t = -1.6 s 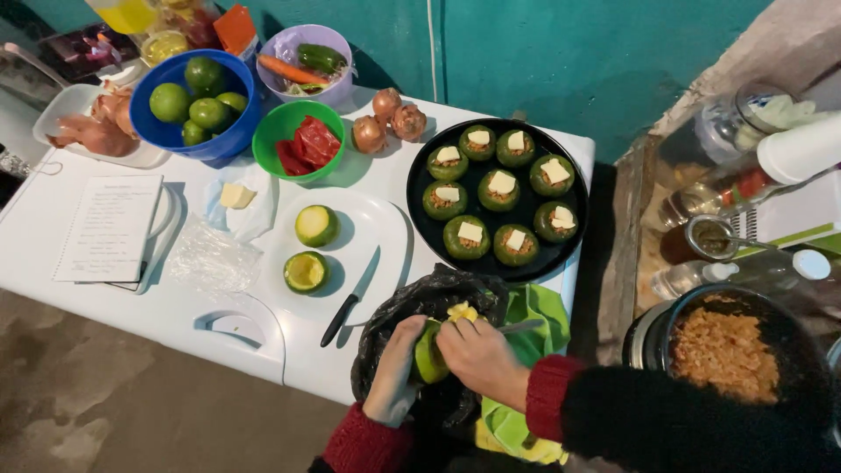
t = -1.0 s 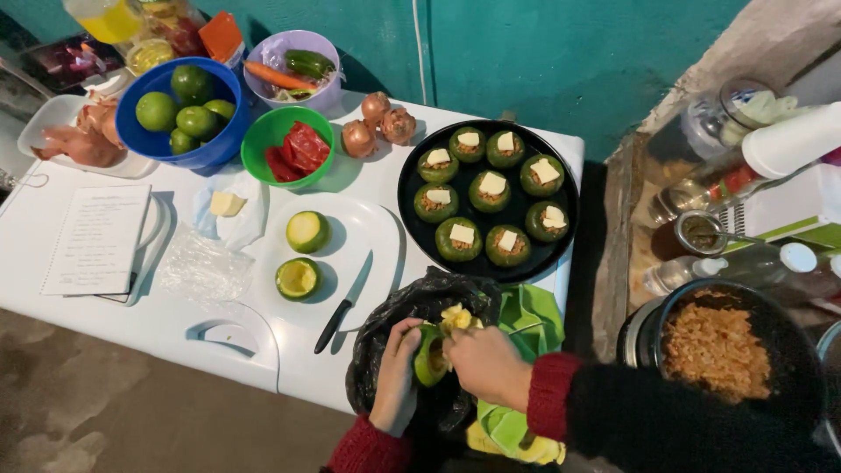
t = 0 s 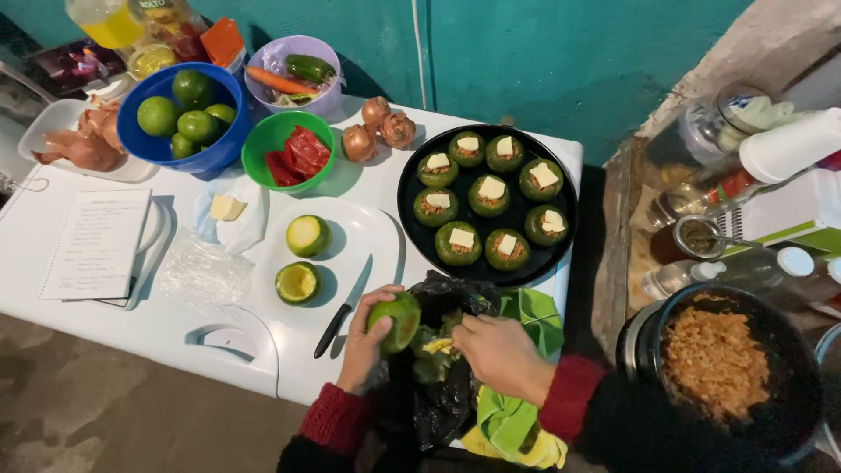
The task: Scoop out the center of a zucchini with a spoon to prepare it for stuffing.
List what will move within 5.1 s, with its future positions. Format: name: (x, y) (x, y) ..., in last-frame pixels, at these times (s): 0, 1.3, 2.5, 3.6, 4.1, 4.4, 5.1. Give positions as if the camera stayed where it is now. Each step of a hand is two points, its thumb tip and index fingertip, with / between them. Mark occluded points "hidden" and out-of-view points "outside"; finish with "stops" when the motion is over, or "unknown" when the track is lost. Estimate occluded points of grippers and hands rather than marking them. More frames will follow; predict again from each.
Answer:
round green zucchini: (394, 322) (423, 336) (385, 337) (421, 347) (372, 339) (367, 334) (390, 327)
metal spoon: hidden hidden (510, 357) hidden (507, 350) (511, 349) (492, 331)
left hand: (395, 322)/(398, 305) (416, 322)/(419, 305) (359, 326)/(368, 310) (412, 336)/(420, 318) (334, 324)/(365, 301) (328, 323)/(372, 306) (374, 313)/(384, 297)
right hand: (459, 347)/(465, 346) (456, 344)/(457, 337) (466, 351)/(479, 366) (441, 371)/(453, 385) (466, 349)/(475, 353) (486, 356)/(481, 342) (461, 344)/(462, 336)

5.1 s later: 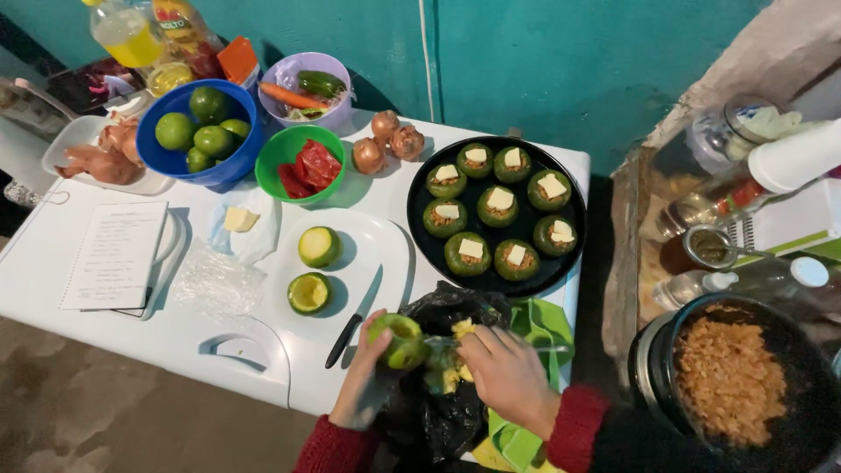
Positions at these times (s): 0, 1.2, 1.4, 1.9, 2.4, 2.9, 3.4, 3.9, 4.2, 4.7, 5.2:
round green zucchini: (398, 342) (357, 250) stops
round green zucchini: (319, 246) (318, 243) (321, 245) (300, 267) (423, 351) (435, 359) (440, 359) (445, 356) (444, 358) (440, 377) (434, 370)
metal spoon: (499, 346) (497, 353) (498, 362) (499, 366) (469, 351) (486, 346) (516, 353) (507, 367) (505, 373) (521, 374) (493, 386)
left hand: (382, 327)/(392, 311) (335, 268)/(323, 222) (333, 274)/(318, 215) (326, 273)/(267, 254) (391, 342)/(407, 329) (408, 349)/(435, 341) (412, 342)/(439, 337) (448, 355)/(441, 322) (452, 385)/(437, 324) (441, 355)/(454, 348) (441, 378)/(442, 340)
right hand: (469, 359)/(469, 351) (486, 369)/(476, 338) (480, 373)/(474, 351) (471, 359)/(474, 355) (459, 355)/(455, 339) (469, 346)/(468, 331) (478, 359)/(469, 339) (475, 353)/(480, 356) (477, 368)/(478, 369) (476, 382)/(469, 361) (466, 382)/(479, 394)

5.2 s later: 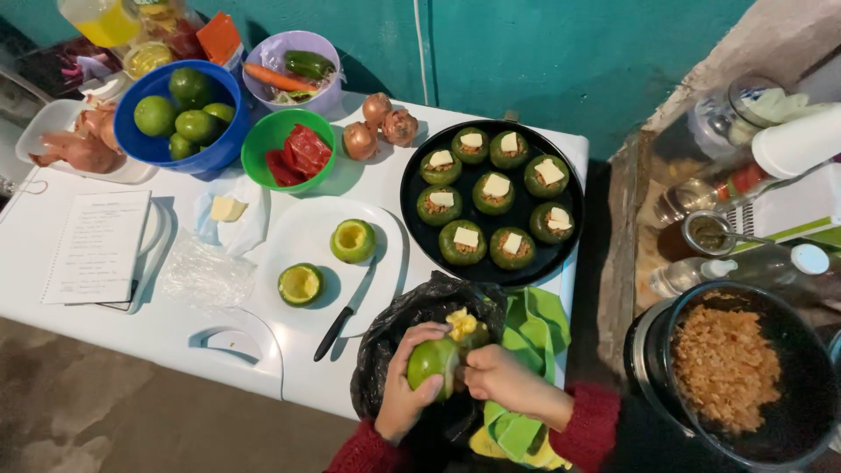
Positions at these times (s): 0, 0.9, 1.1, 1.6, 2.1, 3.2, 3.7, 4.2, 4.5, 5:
round green zucchini: (434, 368) (432, 367) (424, 365) (390, 369) (410, 368) (427, 372) (428, 376) (427, 374) (424, 384) (432, 366)
metal spoon: (491, 378) (485, 378) (476, 388) (471, 375) (477, 337) (497, 356) (498, 373) (482, 393) (474, 402) (478, 388)
left hand: (440, 375)/(441, 335) (417, 346)/(436, 331) (409, 351)/(426, 326) (369, 358)/(377, 334) (382, 338)/(410, 335) (410, 348)/(426, 333) (419, 360)/(428, 337) (424, 369)/(433, 338) (427, 389)/(434, 349) (422, 382)/(415, 320)
right hand: (464, 375)/(477, 386) (458, 370)/(467, 383) (447, 385)/(456, 404) (454, 376)/(457, 389) (443, 361)/(436, 343) (453, 364)/(455, 362) (456, 378)/(459, 376) (452, 396)/(464, 401) (453, 408)/(455, 420) (457, 388)/(463, 402)

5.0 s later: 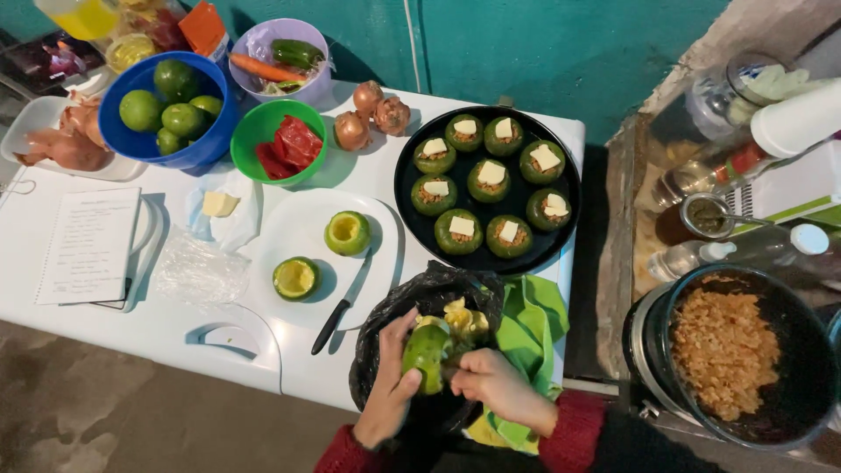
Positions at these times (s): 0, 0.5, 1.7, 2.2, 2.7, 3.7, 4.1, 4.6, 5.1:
round green zucchini: (427, 357) (422, 357) (413, 359) (405, 353) (399, 351) (402, 353) (399, 352) (396, 345) (417, 345)
metal spoon: (476, 377) (479, 370) (472, 426) (474, 419) (464, 368) (469, 330) (473, 357) (477, 346) (483, 342)
left hand: (417, 374)/(410, 311) (414, 340)/(425, 316) (413, 353)/(409, 326) (395, 341)/(394, 319) (374, 333)/(387, 316) (368, 325)/(408, 321) (372, 325)/(407, 310) (367, 324)/(402, 307) (391, 313)/(422, 314)
right hand: (455, 378)/(461, 392) (445, 368)/(455, 375) (435, 382)/(449, 383) (431, 375)/(447, 382) (448, 358)/(456, 378) (452, 356)/(430, 326) (449, 384)/(440, 364) (440, 370)/(433, 349) (451, 358)/(441, 333)

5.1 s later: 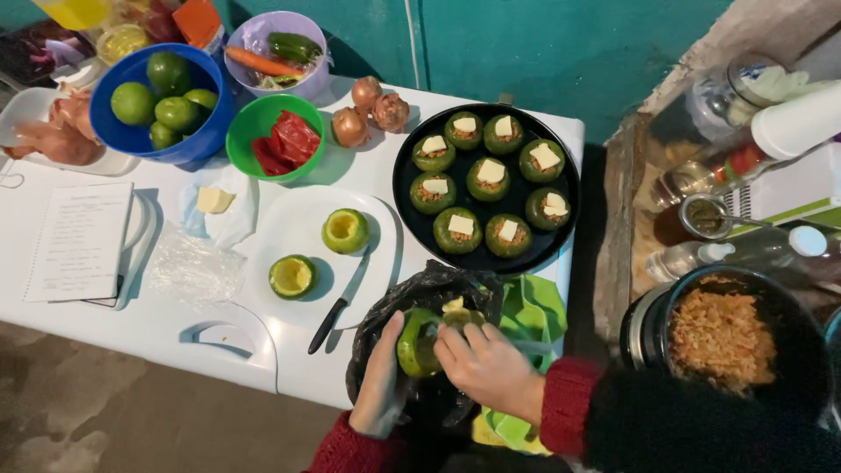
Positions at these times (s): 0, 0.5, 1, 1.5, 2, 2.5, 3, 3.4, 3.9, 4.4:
left hand: (393, 312)/(425, 312) (388, 314)/(419, 308) (388, 318)/(412, 304) (398, 331)/(415, 302) (403, 334)/(419, 304) (391, 321)/(415, 304) (394, 325)/(419, 310) (392, 322)/(414, 308) (395, 318)/(414, 311) (400, 320)/(414, 316)
right hand: (454, 357)/(445, 331) (457, 352)/(450, 336) (454, 372)/(446, 353) (450, 359)/(455, 358) (450, 346)/(452, 353) (456, 362)/(446, 343) (462, 359)/(451, 340) (459, 354)/(448, 337) (455, 361)/(447, 346) (448, 364)/(444, 348)

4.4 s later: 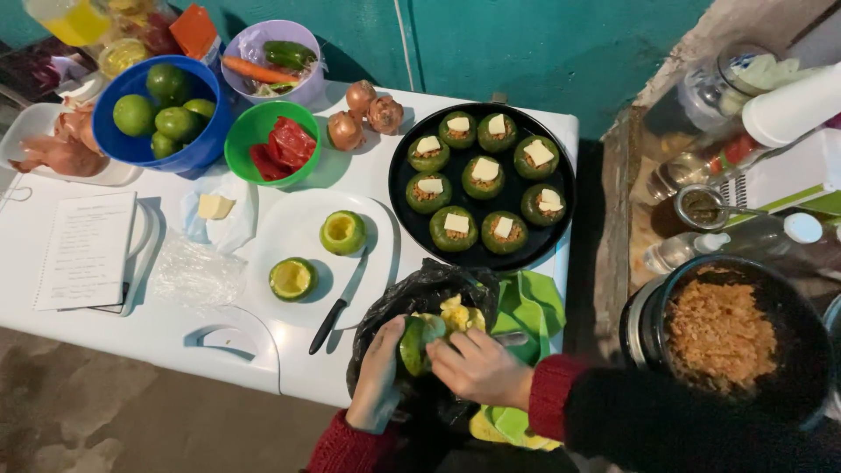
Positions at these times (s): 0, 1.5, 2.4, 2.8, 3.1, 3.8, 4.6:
round green zucchini: (422, 344) (415, 341) (392, 347) (385, 342) (384, 341) (406, 348) (414, 349)
metal spoon: (477, 343) (480, 339) (493, 349) (496, 344) (495, 352) (461, 317) (469, 314)
left hand: (396, 321)/(410, 317) (385, 321)/(398, 309) (364, 323)/(388, 311) (351, 325)/(383, 318) (350, 319)/(393, 315) (375, 318)/(412, 319) (384, 320)/(417, 322)
right hand: (441, 363)/(437, 347) (456, 359)/(443, 341) (479, 361)/(462, 342) (481, 354)/(465, 337) (477, 359)/(464, 341) (440, 345)/(424, 328) (444, 345)/(439, 335)

